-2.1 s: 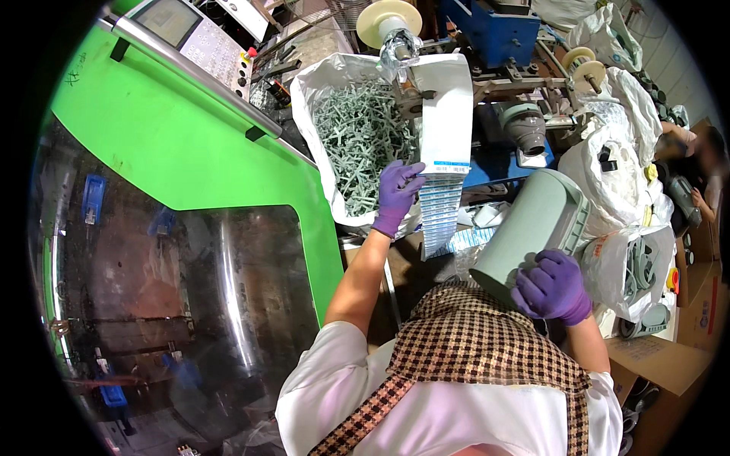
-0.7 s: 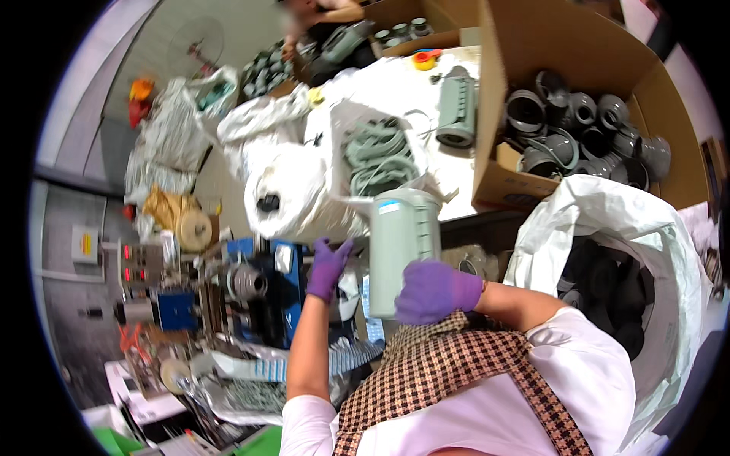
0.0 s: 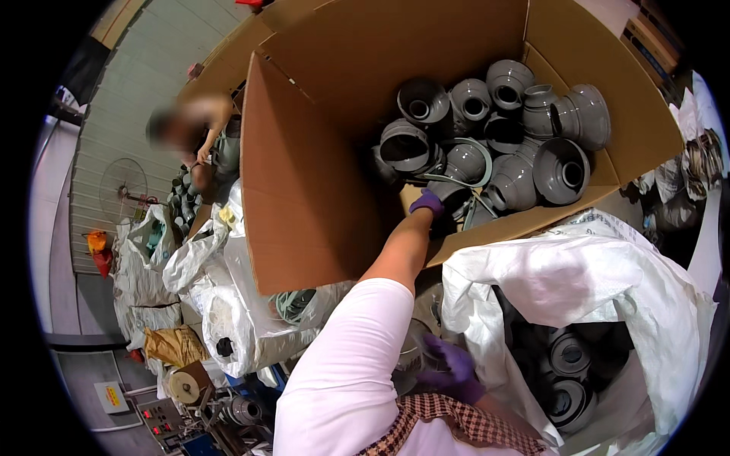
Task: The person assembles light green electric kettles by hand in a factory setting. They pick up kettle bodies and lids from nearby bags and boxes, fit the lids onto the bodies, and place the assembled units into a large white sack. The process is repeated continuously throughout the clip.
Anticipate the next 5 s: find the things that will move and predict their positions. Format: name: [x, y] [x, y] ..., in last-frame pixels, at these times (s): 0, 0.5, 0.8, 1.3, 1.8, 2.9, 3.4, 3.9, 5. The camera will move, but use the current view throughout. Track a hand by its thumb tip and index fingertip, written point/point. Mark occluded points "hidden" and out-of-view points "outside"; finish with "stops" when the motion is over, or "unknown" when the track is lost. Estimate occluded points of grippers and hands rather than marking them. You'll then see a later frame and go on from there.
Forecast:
light green kettle body: [413, 348] [402, 350] [319, 346] [273, 377] [283, 435] [289, 421] [308, 428] outside [284, 410]
grey domed kettle top: [448, 199] [388, 291] [355, 374] [298, 405] [237, 446] [247, 410] [270, 436] outside [326, 422]
light green kettle with grey top: [244, 410] [244, 410] [244, 410] [244, 410] [244, 410] [244, 410] [244, 410] [258, 387] [283, 397]
left hand: [442, 206]/[425, 198] [333, 320]/[302, 286] [301, 418]/[277, 397] [265, 438]/[263, 431] outside [197, 436]/[196, 424] outside/[232, 453] outside [304, 433]/[290, 438]
right hand: [415, 373]/[425, 334] [390, 338]/[395, 307] [335, 367]/[316, 348] [273, 417]/[247, 416] [215, 415]/[224, 416] [189, 409]/[204, 414] [233, 447]/[237, 450] [268, 387]/[255, 374] [287, 371]/[277, 362]

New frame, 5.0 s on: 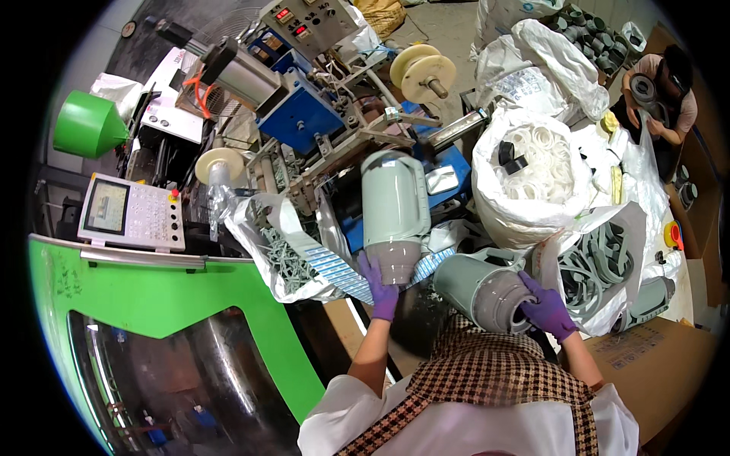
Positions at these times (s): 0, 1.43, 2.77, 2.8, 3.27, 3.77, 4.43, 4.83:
light green kettle body: [395, 199] hidden [389, 144] stops
grey domed kettle top: [394, 261] hidden [380, 188] stops
light green kettle with grey top: [485, 292] [467, 256] [472, 274] [473, 276] [505, 322] [474, 316] [502, 261] [515, 293]
curved green carry handle: hidden [551, 260] [535, 149] [540, 150] [572, 236] [520, 392] [535, 358] [546, 404]
left hand: [395, 269]/[381, 251] [496, 138]/[499, 145] [460, 199]/[500, 197] [470, 216]/[507, 203] [458, 331]/[462, 335] [465, 354]/[505, 339] [631, 291]/[634, 295] [647, 338]/[642, 330]
right hand: [525, 306]/[524, 273] [552, 257]/[562, 253] [570, 236]/[557, 216] [570, 237]/[557, 220] [569, 325]/[579, 295] [487, 455]/[507, 451] [526, 455]/outside [526, 439]/[538, 440]

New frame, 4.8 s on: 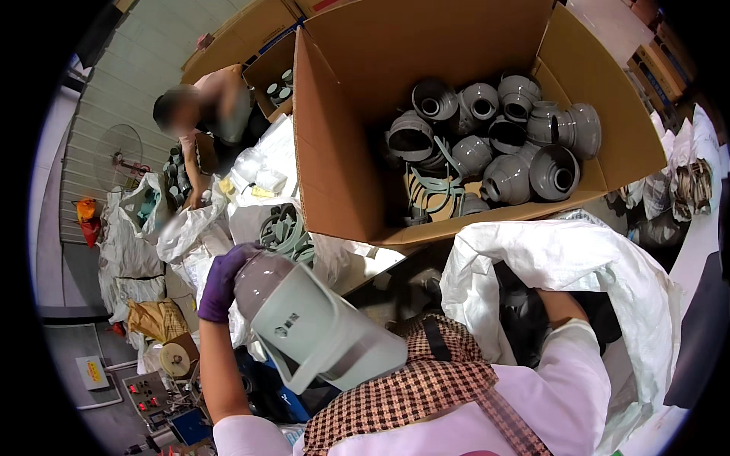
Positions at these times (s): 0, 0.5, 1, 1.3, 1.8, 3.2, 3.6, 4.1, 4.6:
light green kettle with grey top: [317, 323] [303, 280] [279, 289] [281, 333] [287, 335] [231, 210] stops
curved green carry handle: [325, 353] [256, 324] [235, 356] [240, 402] [252, 390] hidden hidden hidden hidden
round grey kettle base: hidden [598, 271] [419, 333] [403, 324] [332, 250] [224, 191] stops
bunch of curved green handles: [433, 186] [433, 186] [433, 186] hidden hidden [440, 200] [451, 197] [482, 94] hidden
left hand: [246, 259]/[257, 252] [236, 347]/[225, 336] [234, 374]/[228, 363] [245, 412]/[239, 403] [251, 408]/[239, 407] [301, 379]/[300, 382] [316, 354]/[319, 354] [316, 385]/[320, 385] outside
right hand: [525, 263]/[530, 243] [580, 289]/[596, 271] [386, 379]/[385, 345] [349, 380]/[343, 356] [261, 344]/[251, 322] [432, 196]/[430, 183] [448, 194]/[443, 181] [494, 86]/[487, 62] unknown

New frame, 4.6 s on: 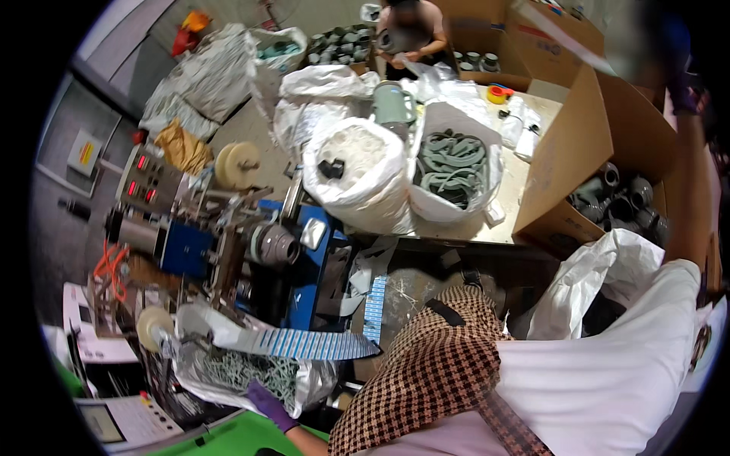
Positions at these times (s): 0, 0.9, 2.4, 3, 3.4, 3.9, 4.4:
green sliding machine door with window: [240, 439] outside hidden hidden outside outside outside
light green kettle body: hidden hidden hidden outside [285, 397] [316, 334] [318, 356]
cross-shaped green plastic sprue: hidden hidden hidden outside [283, 397] [321, 337] [319, 354]
left hand: [254, 388]/[252, 383] outside/[156, 451] unknown

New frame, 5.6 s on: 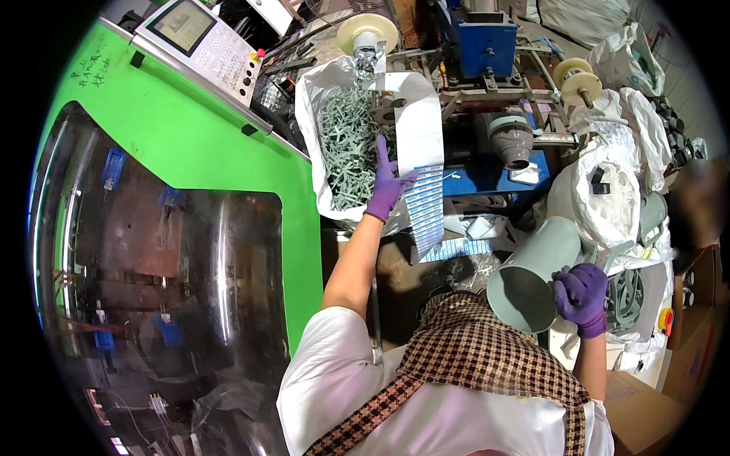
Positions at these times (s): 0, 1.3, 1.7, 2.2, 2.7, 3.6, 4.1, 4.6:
light green kettle body: [534, 274] [482, 289] [537, 344] [538, 416] [532, 419] [591, 358] [570, 256] [579, 307]
grey domed kettle top: hidden hidden hidden [593, 452] [579, 398] [544, 358] [556, 293] [636, 222]
small blue and white sticker: hidden [509, 239] [582, 322] hidden hidden hidden hidden hidden
left hand: [414, 175]/[383, 137] [508, 228]/[511, 228] [535, 239]/[541, 216] [579, 450]/[585, 449] [581, 403]/[585, 395] [568, 344]/[581, 346] [552, 271]/[564, 245] [638, 154]/[634, 142]
right hand: [559, 281]/[561, 280] [415, 346]/[425, 347] [485, 376]/[490, 371] [531, 429]/[528, 429] [520, 432]/[522, 426] [571, 369]/[597, 358] [567, 291]/[590, 266] [645, 268]/[628, 261]

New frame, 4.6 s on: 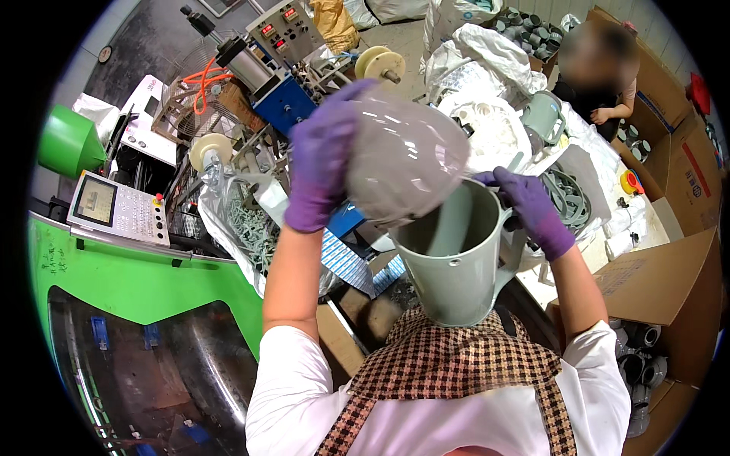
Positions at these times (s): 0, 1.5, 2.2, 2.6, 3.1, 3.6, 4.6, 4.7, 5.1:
light green kettle body: [355, 140] [355, 140] [355, 140] [364, 150] [430, 241] [409, 214] [411, 207] [414, 215] [404, 201]
grey domed kettle top: [369, 157] [369, 157] [369, 157] [382, 166] [478, 244] [452, 224] [381, 109] [394, 120] [410, 118]
light green kettle body: [454, 253] [475, 280] [345, 274] [331, 269] [360, 166] [347, 146] hidden hidden hidden
grey domed kettle top: [401, 157] [457, 220] [266, 302] [321, 341] [369, 221] [365, 158] hidden hidden hidden
curved green carry handle: [509, 188] [509, 188] [509, 188] [509, 188] [509, 188] [509, 188] [500, 197] [500, 199] [523, 191]
left hand: [346, 114]/[369, 98] [455, 184]/[452, 170] [280, 316]/[282, 293] [354, 352]/[329, 335] [370, 239]/[341, 225] [371, 177]/[360, 150] [384, 77]/[385, 71] [393, 84]/[392, 76] [441, 89]/[441, 101]
right hand: [499, 174]/[485, 180] [455, 193]/[437, 165] [375, 181]/[387, 160] [391, 175]/[400, 155] [498, 238]/[488, 218] [471, 220]/[459, 195] [522, 224]/[518, 211] [517, 223]/[513, 212] [537, 206]/[541, 198]

